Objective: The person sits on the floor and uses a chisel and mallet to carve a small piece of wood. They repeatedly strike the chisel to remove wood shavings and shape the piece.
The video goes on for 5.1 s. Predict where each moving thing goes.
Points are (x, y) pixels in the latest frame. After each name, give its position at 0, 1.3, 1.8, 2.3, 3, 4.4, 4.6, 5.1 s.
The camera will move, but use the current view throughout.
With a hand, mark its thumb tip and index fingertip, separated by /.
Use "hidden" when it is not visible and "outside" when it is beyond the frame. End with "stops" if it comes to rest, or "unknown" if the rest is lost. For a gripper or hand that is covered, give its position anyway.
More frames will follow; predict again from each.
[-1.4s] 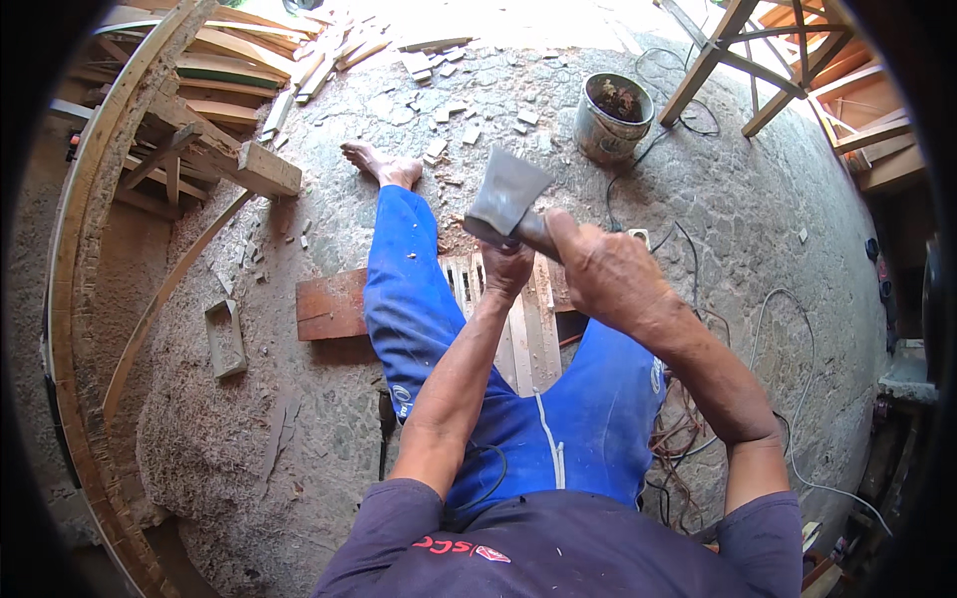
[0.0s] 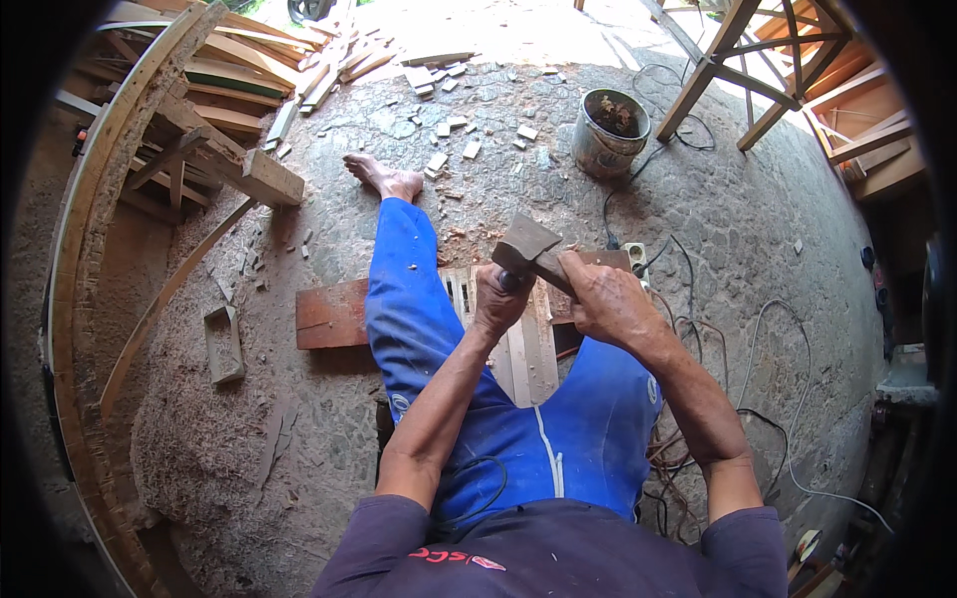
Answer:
hatchet with wooden handle: (549, 266) (624, 314) (622, 314) (619, 312) (621, 313) (536, 271) (605, 218) (568, 288)
purple-handled flat chisel: (508, 281) (353, 430) stops
long chisel with mushroomed wooden handle: hidden (383, 418) (288, 332) (464, 231) (494, 235) (497, 278) (507, 277) (506, 272)
left hand: (537, 270)/(529, 273) (395, 420)/(372, 409) (309, 322)/(284, 314) (505, 220)/(471, 204) (529, 227)/(498, 203) (539, 263)/(526, 241) (537, 277)/(530, 275) (541, 269)/(528, 265)
right hand: (580, 289)/(573, 262) (618, 336)/(633, 305) (613, 336)/(630, 312) (613, 336)/(629, 311) (615, 338)/(631, 310) (573, 306)/(553, 252) (604, 271)/(625, 201) (587, 327)/(587, 287)

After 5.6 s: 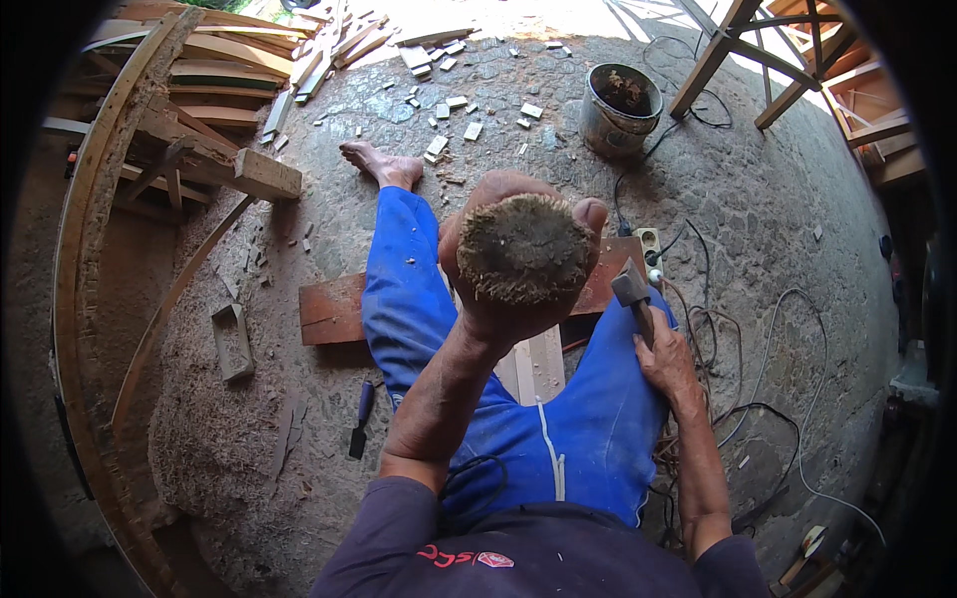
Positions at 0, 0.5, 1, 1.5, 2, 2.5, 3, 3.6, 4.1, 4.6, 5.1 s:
hatchet with wooden handle: (640, 311) (633, 307) (624, 320) (523, 276) (511, 210) (508, 184) (503, 129) (516, 162) (530, 110) (517, 165) (534, 121)
long chisel with mushroomed wooden handle: (520, 257) (472, 244) (517, 327) (500, 274) (484, 227) (487, 212) (487, 187) (493, 192) (496, 186) (496, 193) (498, 210)
left hand: (586, 205)/(550, 207) (513, 216)/(495, 225) (556, 307)/(537, 301) (526, 252)/(516, 234) (515, 183)/(502, 185) (513, 178)/(505, 169) (517, 173)/(512, 172) (523, 171)/(516, 163) (520, 171)/(516, 173) (522, 177)/(515, 173) (523, 182)/(520, 191)
right hand: (638, 338)/(647, 311) (634, 335)/(641, 308) (621, 341)/(635, 305) (565, 296)/(556, 268) (546, 250)/(535, 208) (559, 218)/(549, 187) (555, 180)/(542, 149) (561, 185)/(544, 161) (564, 152)/(552, 111) (559, 177)/(548, 158) (570, 155)/(555, 112)

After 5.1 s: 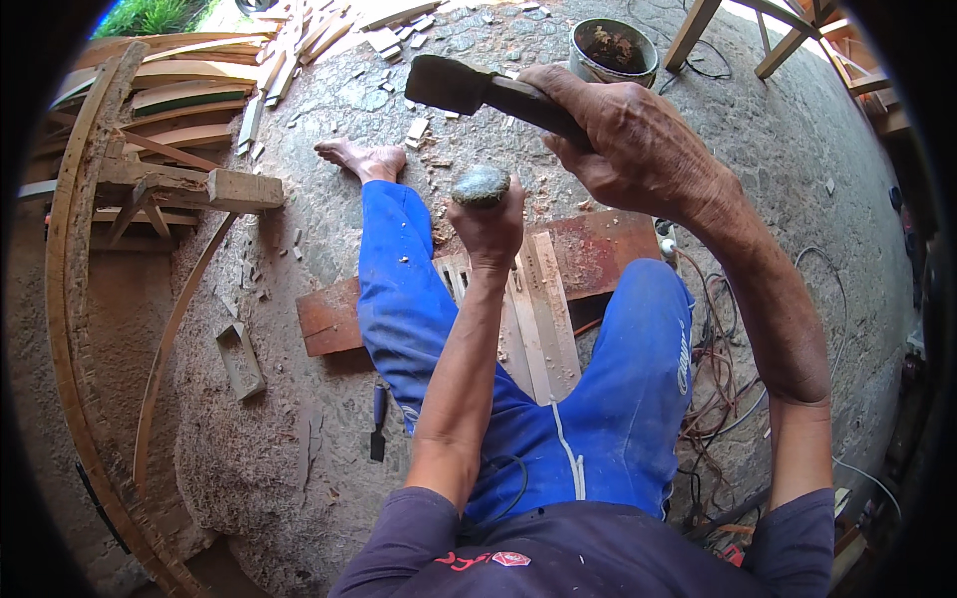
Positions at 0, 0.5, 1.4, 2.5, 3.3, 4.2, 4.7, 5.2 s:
hatchet with wooden handle: (505, 97) (498, 154) (656, 254) (647, 250) (648, 244) (667, 273) (517, 235) (550, 250)
long chisel with mushroomed wooden handle: (483, 199) (481, 186) (499, 193) (434, 196) (450, 221) (474, 260) (477, 239) (504, 276)
left hand: (507, 164)/(506, 174) (502, 160)/(499, 161) (503, 157)/(505, 164) (482, 174)/(462, 170) (483, 192)/(467, 196) (514, 233)/(499, 237) (524, 213)/(512, 194) (543, 257)/(526, 246)
right hand: (556, 133)/(530, 83) (556, 156)/(532, 140) (655, 283)/(662, 249) (648, 280)/(655, 250) (646, 274)/(654, 243) (638, 321)/(647, 265) (583, 278)/(562, 220) (590, 291)/(571, 232)

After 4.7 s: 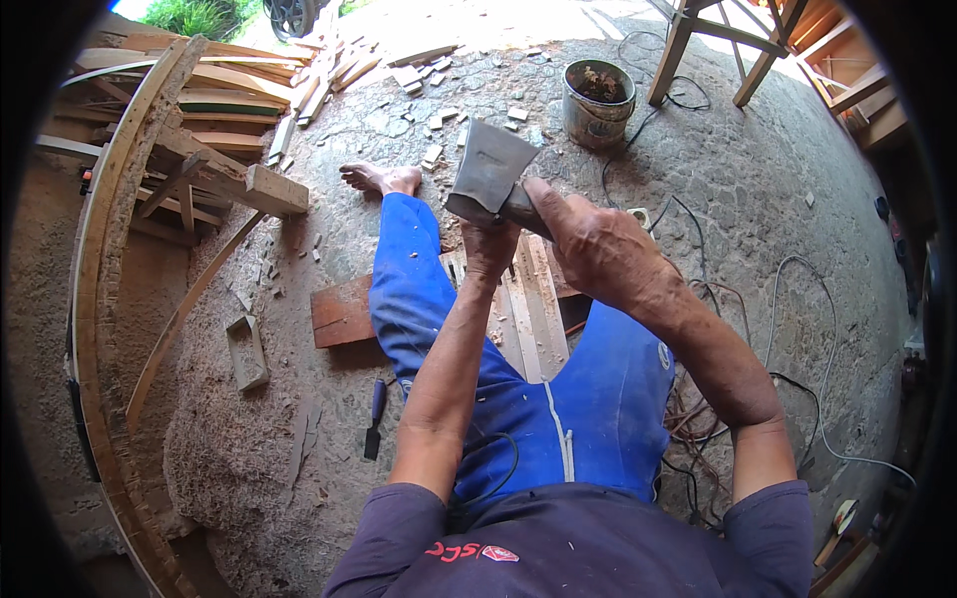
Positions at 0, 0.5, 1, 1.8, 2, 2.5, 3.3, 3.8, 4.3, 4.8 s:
hatchet with wooden handle: (516, 205) (544, 226) (533, 211) (634, 274) (630, 270) (627, 267) (624, 269) (584, 226) (607, 173) (532, 176)
long chisel with mushroomed wooden handle: (486, 227) (507, 259) (482, 214) (478, 221) (475, 172) (489, 182) (494, 194) (498, 220) (499, 237) (474, 182)
left hand: (526, 208)/(517, 192) (540, 245)/(527, 235) (519, 188)/(511, 182) (532, 238)/(517, 216) (513, 186)/(492, 139) (526, 168)/(510, 172) (525, 185)/(513, 186) (531, 219)/(520, 209) (528, 225)/(518, 223) (508, 165)/(504, 165)
right hand: (569, 242)/(550, 193) (577, 261)/(560, 212) (570, 239)/(552, 189) (636, 300)/(637, 265) (632, 295)/(634, 261) (629, 294)/(631, 260) (627, 297)/(629, 262) (589, 252)/(587, 195) (588, 222)/(593, 145) (564, 223)/(557, 181)

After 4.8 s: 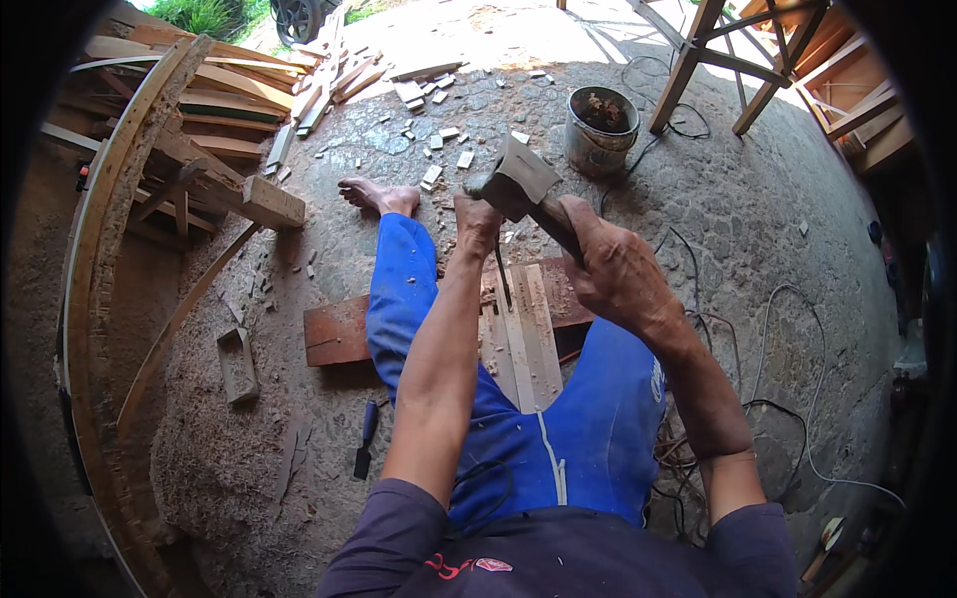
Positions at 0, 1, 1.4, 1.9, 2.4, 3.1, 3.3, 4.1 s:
hatchet with wooden handle: (546, 212) (626, 322) (622, 313) (618, 315) (619, 311) (573, 151) (525, 183) (525, 127)
long chisel with mushroomed wooden handle: (483, 209) (485, 157) (494, 207) (483, 219) (502, 229) (498, 211) (507, 220) (493, 209)
left hand: (518, 194)/(514, 193) (514, 164)/(499, 140) (538, 197)/(513, 187) (516, 200)/(507, 209) (532, 215)/(525, 226) (522, 187)/(519, 195) (522, 189)/(519, 189) (509, 189)/(507, 194)
right hand: (574, 261)/(570, 219) (630, 344)/(632, 315) (626, 340)/(630, 312) (623, 342)/(629, 314) (624, 340)/(628, 311) (577, 188)/(581, 157) (562, 188)/(546, 171) (554, 159)/(544, 137)

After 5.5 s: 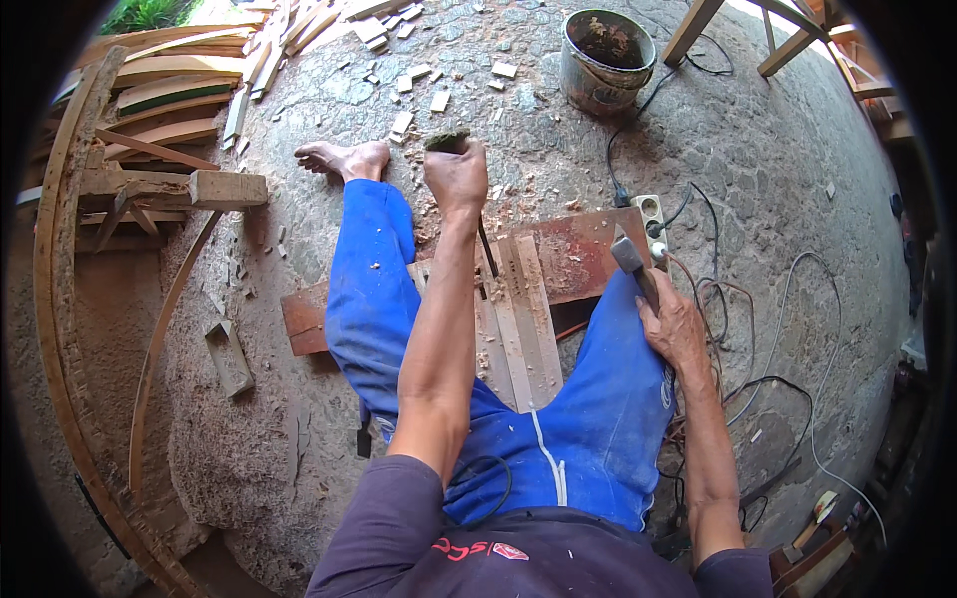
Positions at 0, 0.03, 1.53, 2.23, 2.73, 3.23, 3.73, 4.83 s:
hatchet with wooden handle: (640, 277) (639, 275) (535, 141) (553, 300) (575, 233) (617, 250) (600, 275) (595, 275)
long chisel with mushroomed wooden handle: (456, 170) (456, 172) (360, 356) (365, 344) (364, 328) (364, 331) (432, 260) (480, 240)
left hand: (468, 144)/(469, 157) (472, 140)/(474, 154) (381, 354)/(359, 348) (391, 339)/(365, 335) (388, 318)/(360, 319) (384, 324)/(357, 314) (497, 237)/(469, 229) (529, 194)/(496, 196)
right hand: (641, 295)/(647, 264) (644, 294)/(651, 264) (517, 160)/(529, 135) (572, 327)/(557, 300) (559, 232)/(560, 235) (597, 250)/(612, 252) (575, 285)/(591, 270) (570, 289)/(583, 273)

